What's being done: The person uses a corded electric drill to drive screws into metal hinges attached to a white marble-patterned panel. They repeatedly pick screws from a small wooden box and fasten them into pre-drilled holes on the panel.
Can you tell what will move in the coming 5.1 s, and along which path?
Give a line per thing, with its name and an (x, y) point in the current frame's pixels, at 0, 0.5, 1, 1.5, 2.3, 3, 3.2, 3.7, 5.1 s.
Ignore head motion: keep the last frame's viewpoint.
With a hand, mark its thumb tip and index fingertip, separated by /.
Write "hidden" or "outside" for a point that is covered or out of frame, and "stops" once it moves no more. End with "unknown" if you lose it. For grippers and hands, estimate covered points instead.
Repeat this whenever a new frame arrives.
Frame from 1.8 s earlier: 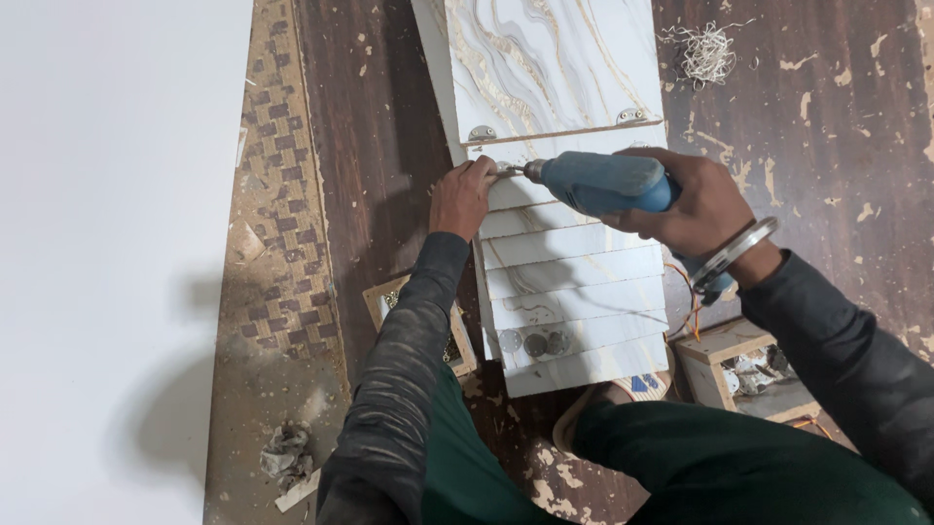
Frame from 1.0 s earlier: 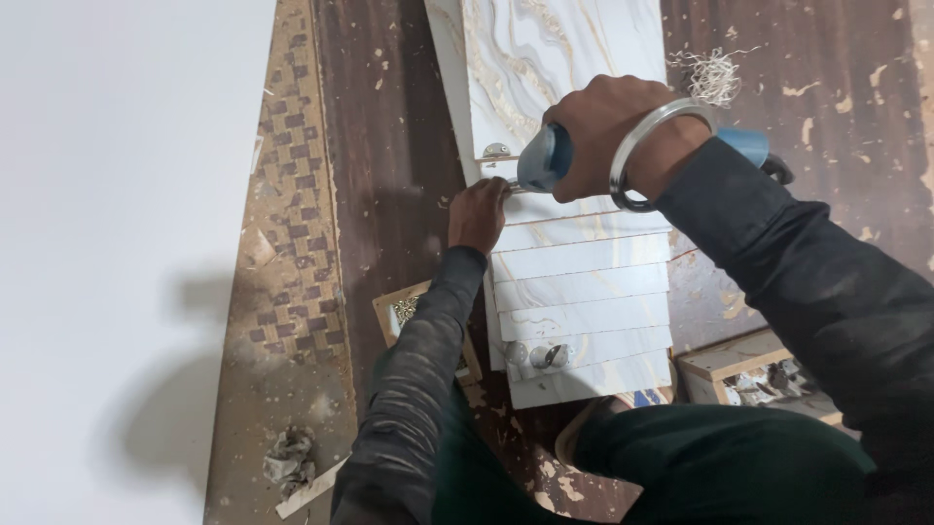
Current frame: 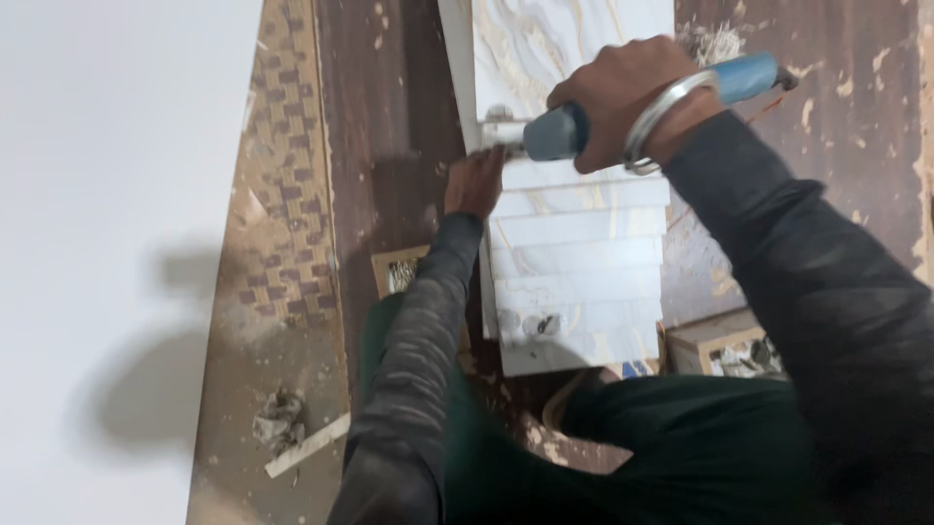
blue corded electric drill: (562, 133) (596, 131) (637, 190) (605, 190) (593, 194) (591, 184) (586, 183) (581, 154) (537, 138)
left hand: (500, 158)/(501, 154) (493, 153)/(502, 141) (494, 154)/(497, 145) (487, 178)/(499, 161) (473, 156)/(488, 172) (466, 149)/(484, 164) (466, 140)/(481, 156) (490, 165)/(510, 142) (473, 190)/(481, 183)
right hand: (582, 167)/(562, 114) (605, 173)/(608, 99) (642, 237)/(652, 159) (616, 237)/(621, 162) (604, 240)/(608, 162) (601, 228)/(608, 154) (597, 229)/(603, 153) (591, 193)/(599, 126) (557, 163)/(554, 109)

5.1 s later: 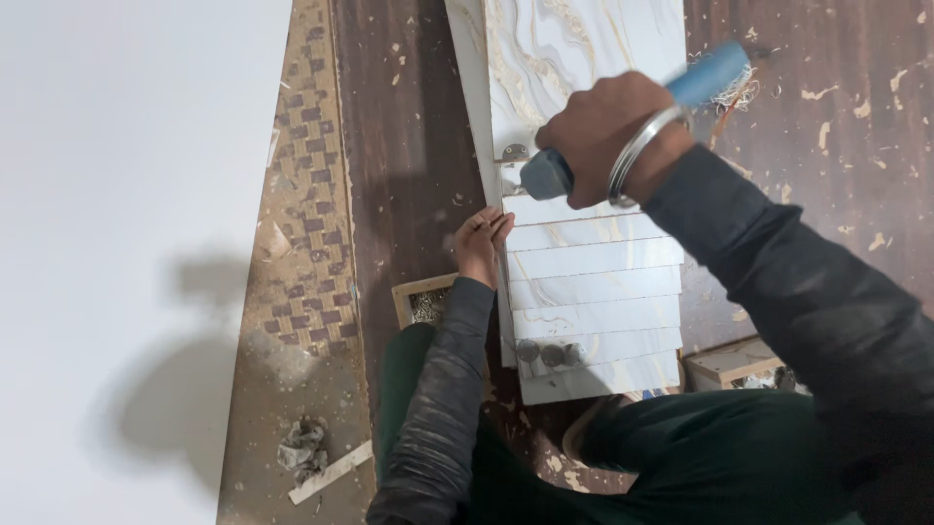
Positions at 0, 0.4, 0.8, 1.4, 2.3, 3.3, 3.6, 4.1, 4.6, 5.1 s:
blue corded electric drill: (552, 172) (600, 196) (648, 275) (639, 293) (632, 292) (626, 292) (626, 292) (621, 293) (623, 303) (658, 281)
small metal screw: hidden hidden hidden hidden hidden (507, 250) (507, 247) (504, 245) (509, 249) (543, 248)
left hand: (488, 215)/(496, 208) (490, 226)/(503, 238) (521, 237)/(529, 228) (513, 238)/(524, 236) (501, 238)/(506, 232) (496, 244)/(503, 230) (496, 243)/(505, 231) (492, 245)/(502, 233) (497, 244)/(509, 240) (551, 316)/(542, 312)
right hand: (572, 196)/(569, 144) (619, 229)/(605, 162) (667, 315)/(662, 243) (661, 337)/(653, 262) (652, 338)/(647, 260) (643, 339)/(643, 259) (644, 340)/(644, 260) (639, 340)/(633, 261) (650, 352)/(628, 276) (672, 328)/(668, 253)

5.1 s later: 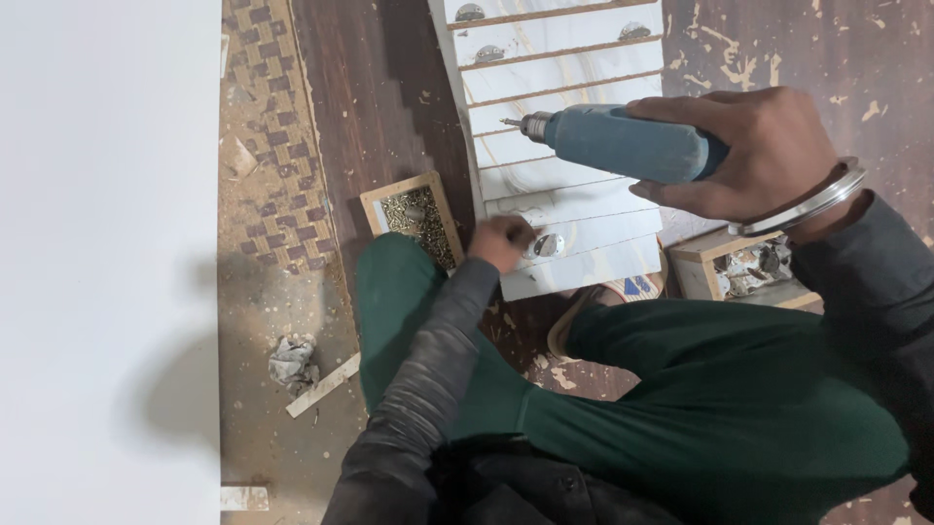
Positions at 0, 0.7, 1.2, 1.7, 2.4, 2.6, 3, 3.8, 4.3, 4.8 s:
blue corded electric drill: (628, 144) (641, 135) (605, 95) (587, 91) (571, 97) (572, 97) (576, 95) (521, 62) (518, 85) (540, 66)
round metal hinge fitting: (527, 238) (516, 157) (499, 103) (496, 102) (496, 104) (496, 104) (498, 103) hidden hidden (497, 96)
small metal screw: (506, 121) (535, 112) (521, 82) (510, 81) (498, 96) (497, 95) (498, 94) hidden hidden hidden
left hand: (535, 227)/(527, 224) (494, 170)/(495, 155) (489, 113)/(483, 114) (486, 115)/(480, 103) (487, 117)/(483, 104) (488, 116)/(484, 103) (488, 119)/(486, 104) (493, 120)/(491, 111) (491, 115)/(490, 107) (458, 111)/(456, 102)
right hand: (644, 194)/(637, 109) (654, 181)/(656, 98) (618, 138)/(618, 62) (596, 132)/(596, 54) (587, 135)/(580, 69) (585, 135)/(584, 66) (589, 132)/(585, 65) (533, 99)/(538, 36) (555, 99)/(541, 66) (554, 85)/(549, 18)

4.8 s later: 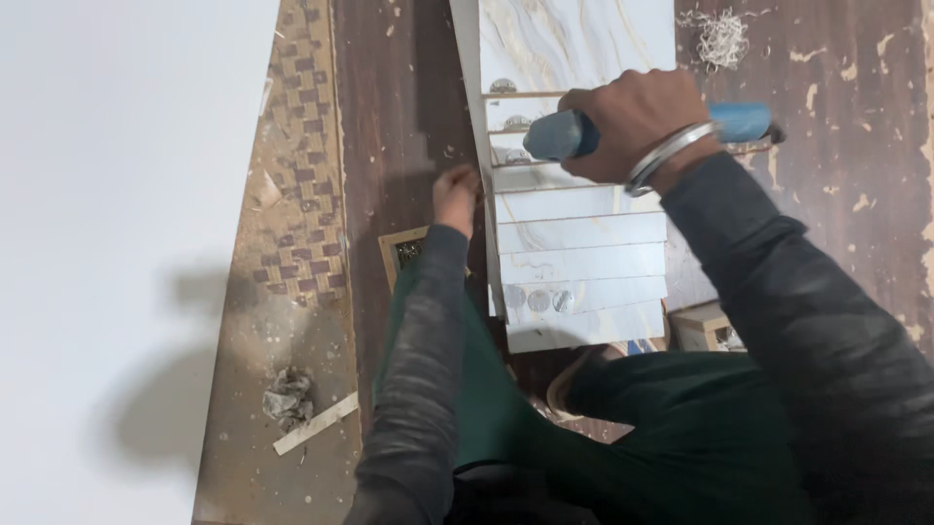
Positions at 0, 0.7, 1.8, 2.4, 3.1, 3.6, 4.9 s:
blue corded electric drill: (562, 136) (600, 143) (568, 164) (575, 155) (561, 126) (552, 124) (526, 137)
left hand: (476, 166)/(475, 157) (492, 160)/(497, 167) (474, 150)/(491, 135) (476, 143)/(486, 129) (495, 185)/(506, 142) (494, 189)/(506, 143) (411, 251)/(413, 245)
right hand: (573, 154)/(573, 96) (602, 174)/(617, 114) (573, 204)/(579, 132) (578, 195)/(589, 123) (560, 159)/(571, 99) (551, 160)/(563, 98) (549, 163)/(545, 118)

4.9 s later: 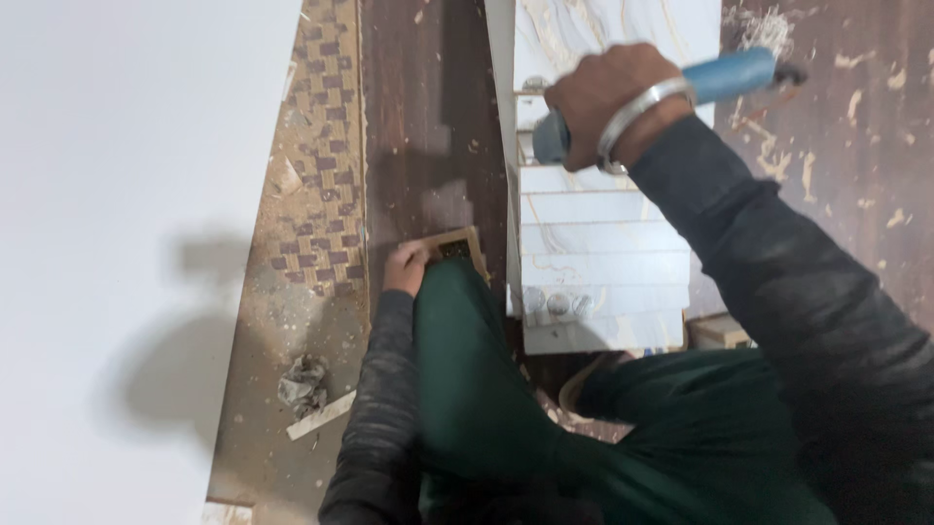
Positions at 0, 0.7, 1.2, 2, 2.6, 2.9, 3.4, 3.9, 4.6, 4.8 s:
blue corded electric drill: (555, 136) (543, 132) (661, 67) (666, 71) (594, 176) (636, 249) (656, 224) (649, 205) (661, 206) (648, 227)
left hand: (427, 243)/(430, 236) (467, 157)/(472, 136) (506, 104)/(526, 80) (503, 100)/(541, 102) (460, 264)/(461, 243) (462, 269)/(467, 241) (442, 255)/(444, 241) (430, 260)/(437, 253) (400, 258)/(405, 250) (428, 262)/(426, 257)
right hand: (577, 164)/(576, 117) (566, 152)/(572, 113) (558, 161)/(536, 128) (563, 158)/(559, 132) (599, 207)/(612, 155) (633, 284)/(660, 220) (653, 257)/(685, 206) (642, 231)/(675, 183) (655, 231)/(687, 189) (642, 252)/(672, 212)

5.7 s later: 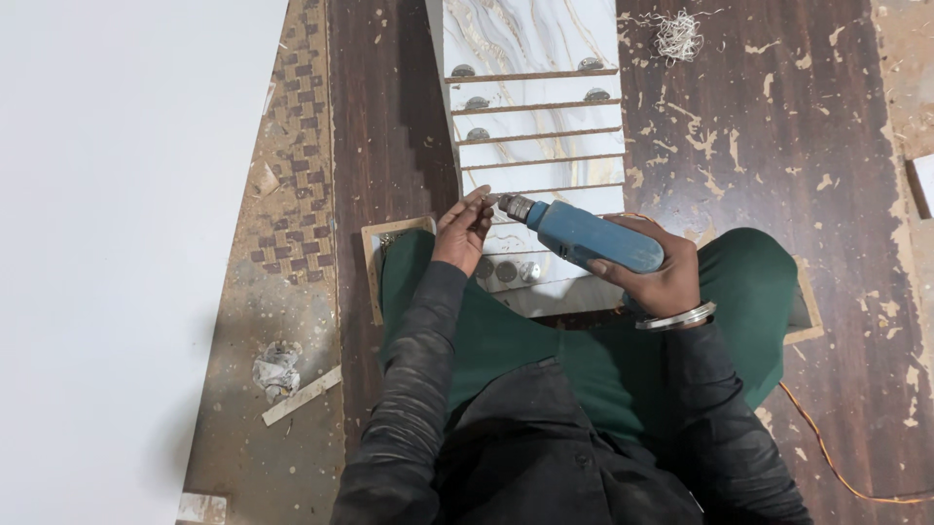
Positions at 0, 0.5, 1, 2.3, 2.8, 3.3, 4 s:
blue corded electric drill: (591, 239) (579, 252) (578, 250) (808, 242) (896, 268) (849, 259) (867, 263)
left hand: (474, 205)/(482, 191) (474, 207)/(486, 206) (472, 211)/(485, 209) (607, 279)/(609, 289) (672, 334)/(666, 333) (649, 345)/(652, 341) (662, 346)/(655, 347)
right hand: (594, 265)/(608, 224) (581, 275)/(594, 240) (577, 275)/(591, 236) (802, 288)/(880, 265) (881, 304)/outside (824, 293)/(893, 263) (852, 297)/(910, 280)

